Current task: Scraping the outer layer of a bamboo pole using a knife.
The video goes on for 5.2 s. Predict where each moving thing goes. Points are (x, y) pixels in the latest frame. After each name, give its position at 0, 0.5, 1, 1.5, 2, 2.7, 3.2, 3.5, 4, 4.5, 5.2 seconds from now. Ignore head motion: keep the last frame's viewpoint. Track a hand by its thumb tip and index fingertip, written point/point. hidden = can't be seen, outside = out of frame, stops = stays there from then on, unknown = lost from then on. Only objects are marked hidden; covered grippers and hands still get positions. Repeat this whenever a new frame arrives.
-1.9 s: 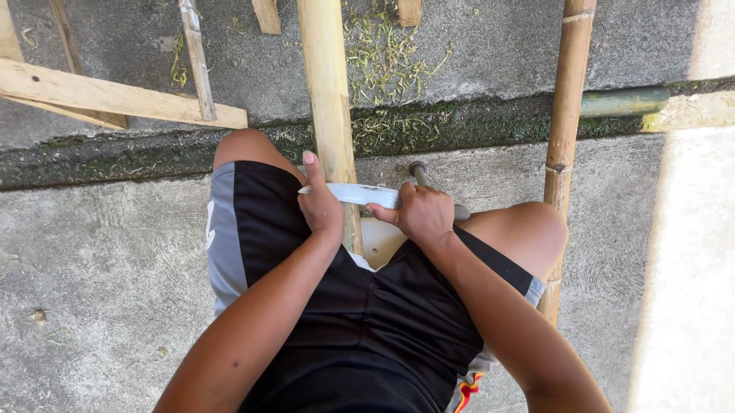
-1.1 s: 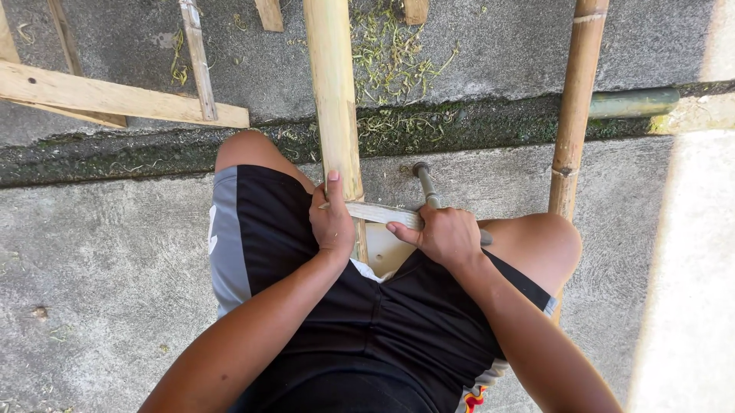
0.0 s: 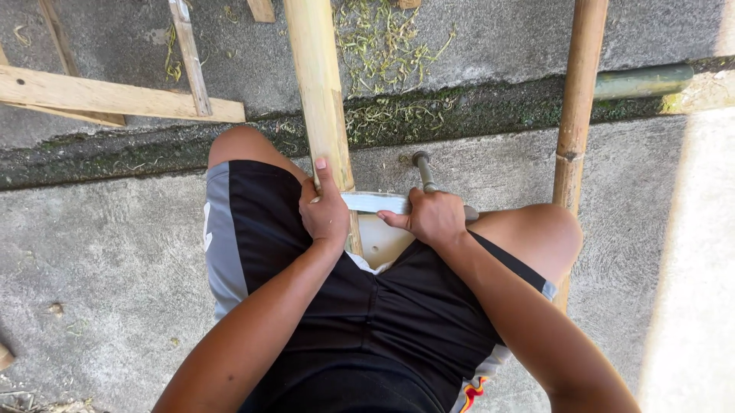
steel knife with dark handle: (395, 205) (396, 213) (398, 214) (396, 204) (396, 210) (399, 208) (382, 196) (396, 189) (396, 212) (399, 213) (385, 190)
left hand: (324, 162)/(328, 180) (319, 179)/(327, 184) (331, 173)/(325, 179) (324, 165)/(327, 180) (327, 176)/(327, 179) (335, 166)/(327, 178) (326, 166)/(329, 179) (314, 183)/(332, 181) (326, 176)/(330, 179) (330, 174)/(328, 178) (325, 168)/(330, 178)
right hand: (380, 216)/(417, 210) (383, 223)/(417, 219) (384, 222)/(418, 222) (380, 216)/(417, 209) (385, 217)/(416, 214) (386, 216)/(419, 213) (371, 212)/(405, 201) (386, 197)/(416, 202) (385, 221)/(415, 219) (387, 220)/(418, 222) (375, 209)/(408, 198)

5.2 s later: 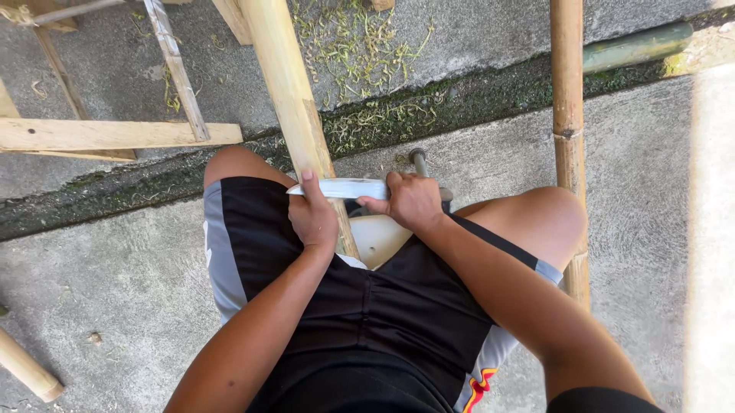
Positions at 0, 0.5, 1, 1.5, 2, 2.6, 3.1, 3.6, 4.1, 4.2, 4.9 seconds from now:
steel knife with dark handle: (370, 189) (389, 207) (390, 206) (384, 202) (391, 204) (388, 203) (372, 177) (403, 149) (373, 163) (373, 165) (394, 153)
pale scraped bamboo pole: (293, 99) (296, 96) (296, 98) (295, 102) (299, 99) (298, 99) (301, 96) (293, 106) (290, 80) (289, 78) (305, 74)
left hand: (304, 174)/(316, 183) (309, 179)/(318, 179) (312, 172)/(314, 176) (303, 171)/(316, 180) (317, 173)/(316, 175) (321, 168)/(314, 175) (312, 178)/(318, 179) (352, 206)/(315, 179) (344, 205)/(310, 179) (345, 206)/(311, 179) (354, 217)/(341, 186)
right hand: (360, 209)/(395, 195) (378, 216)/(412, 211) (376, 217)/(412, 210) (372, 210)/(410, 201) (380, 214)/(415, 212) (376, 212)/(409, 205) (360, 189)/(393, 184) (402, 161)/(414, 174) (367, 176)/(388, 180) (367, 174)/(385, 173) (387, 160)/(403, 144)

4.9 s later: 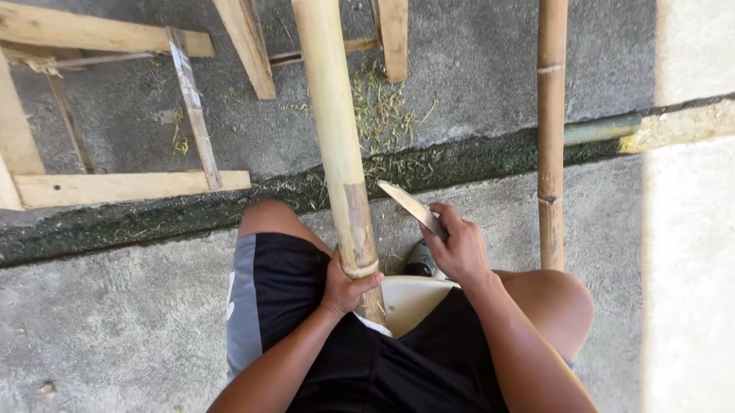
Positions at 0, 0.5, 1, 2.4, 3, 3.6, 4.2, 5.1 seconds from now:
steel knife with dark handle: (427, 218) (386, 274) (387, 286) (386, 276) (386, 278) (386, 272) stops
pale scraped bamboo pole: (338, 138) (355, 150) (340, 166) (342, 159) stops
left hand: (381, 275)/(365, 243) (389, 288)/(374, 262) (357, 260)/(340, 248) (360, 245)/(333, 210) (355, 250)/(335, 219) (359, 245)/(333, 213) (354, 248)/(333, 215) (351, 243)/(333, 219)
right hand: (422, 225)/(433, 209) (376, 285)/(404, 263) (373, 297)/(407, 266) (361, 285)/(408, 269) (359, 286)/(406, 264) (362, 283)/(409, 266) stops

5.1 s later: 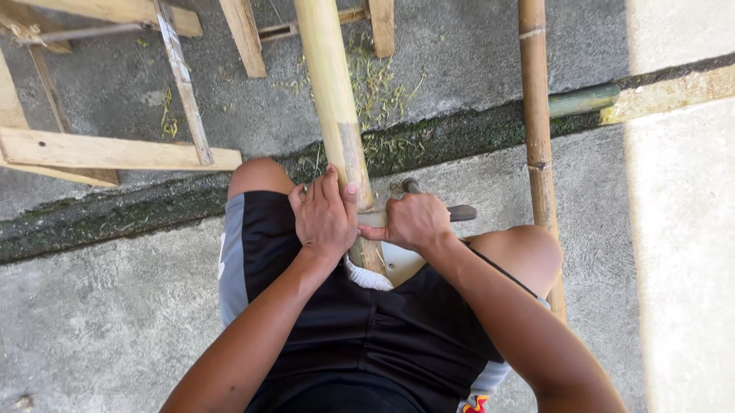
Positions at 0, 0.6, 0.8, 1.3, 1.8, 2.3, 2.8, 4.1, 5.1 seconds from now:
pale scraped bamboo pole: (336, 106) (337, 107) (335, 106) (333, 107) (331, 107) (339, 120) (330, 106) (342, 113) (336, 106)
left hand: (350, 186)/(332, 168) (350, 198)/(335, 176) (349, 196)/(333, 177) (352, 191)/(335, 178) (352, 185)/(335, 182) (346, 183)/(334, 188) (338, 193)/(328, 177) (351, 191)/(336, 170) (346, 182)/(333, 171)

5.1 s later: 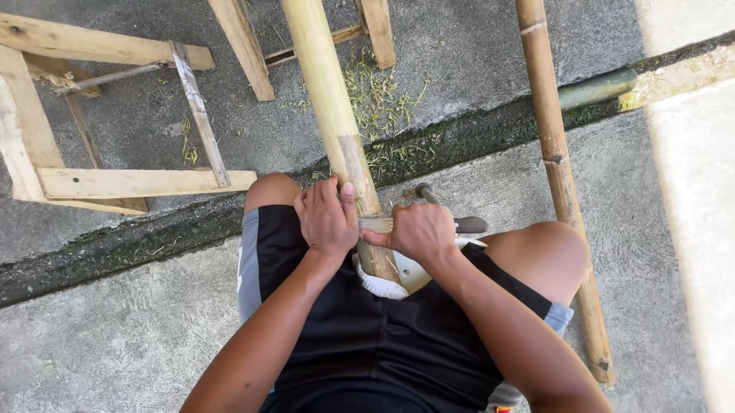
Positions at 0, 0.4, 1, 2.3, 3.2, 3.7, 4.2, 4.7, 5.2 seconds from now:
steel knife with dark handle: (390, 225) (392, 230) (391, 215) (405, 223) (401, 209) (397, 205) (393, 194) (389, 175) (384, 177)
pale scraped bamboo pole: (334, 117) (338, 130) (342, 127) (341, 119) (347, 117) (345, 119) (345, 121) (347, 121) (346, 127)
left hand: (349, 187)/(338, 179) (350, 193)/(339, 184) (349, 177)/(336, 165) (361, 190)/(334, 169) (355, 174)/(336, 155) (353, 170)/(338, 157) (351, 157)/(329, 140) (344, 137)/(340, 146) (340, 126)/(328, 121)
right hand: (362, 237)/(409, 226) (364, 240)/(410, 229) (359, 229)/(405, 219) (378, 240)/(423, 224) (372, 227)/(415, 212) (368, 221)/(412, 209) (365, 212)/(413, 203) (358, 191)/(406, 179) (354, 187)/(400, 178)

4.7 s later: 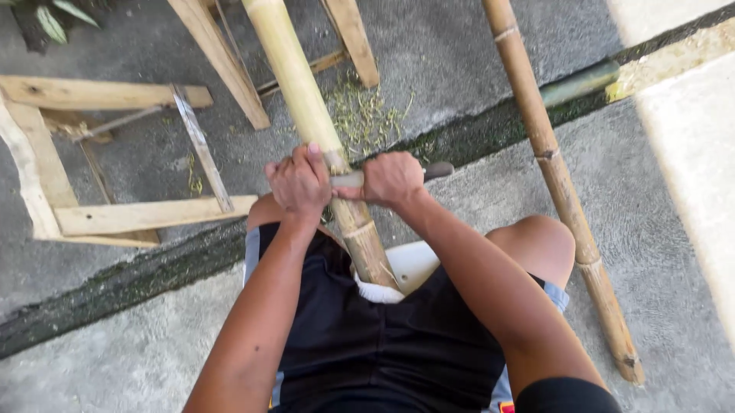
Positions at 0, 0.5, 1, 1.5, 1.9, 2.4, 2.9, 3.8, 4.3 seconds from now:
steel knife with dark handle: (361, 179) (356, 181) (366, 220) (365, 222) (367, 218) (366, 210) (361, 194) (363, 206) (365, 200)
pale scraped bamboo pole: (316, 132) (316, 138) (311, 147) (312, 149) (315, 150) (317, 147) (319, 147) (313, 144) (320, 147)
left hand: (313, 146)/(313, 157) (309, 136)/(300, 135) (322, 190)/(302, 171) (320, 191)/(296, 169) (324, 189)/(299, 168) (324, 178)/(298, 155) (318, 159)/(293, 136) (322, 175)/(293, 152) (326, 171)/(297, 148)
right hand: (332, 196)/(379, 183) (327, 191)/(372, 182) (337, 238)/(383, 217) (336, 235)/(383, 224) (339, 235)/(384, 223) (337, 222)/(383, 214) (332, 209)/(381, 200) (338, 222)/(387, 211) (337, 215)/(385, 206)

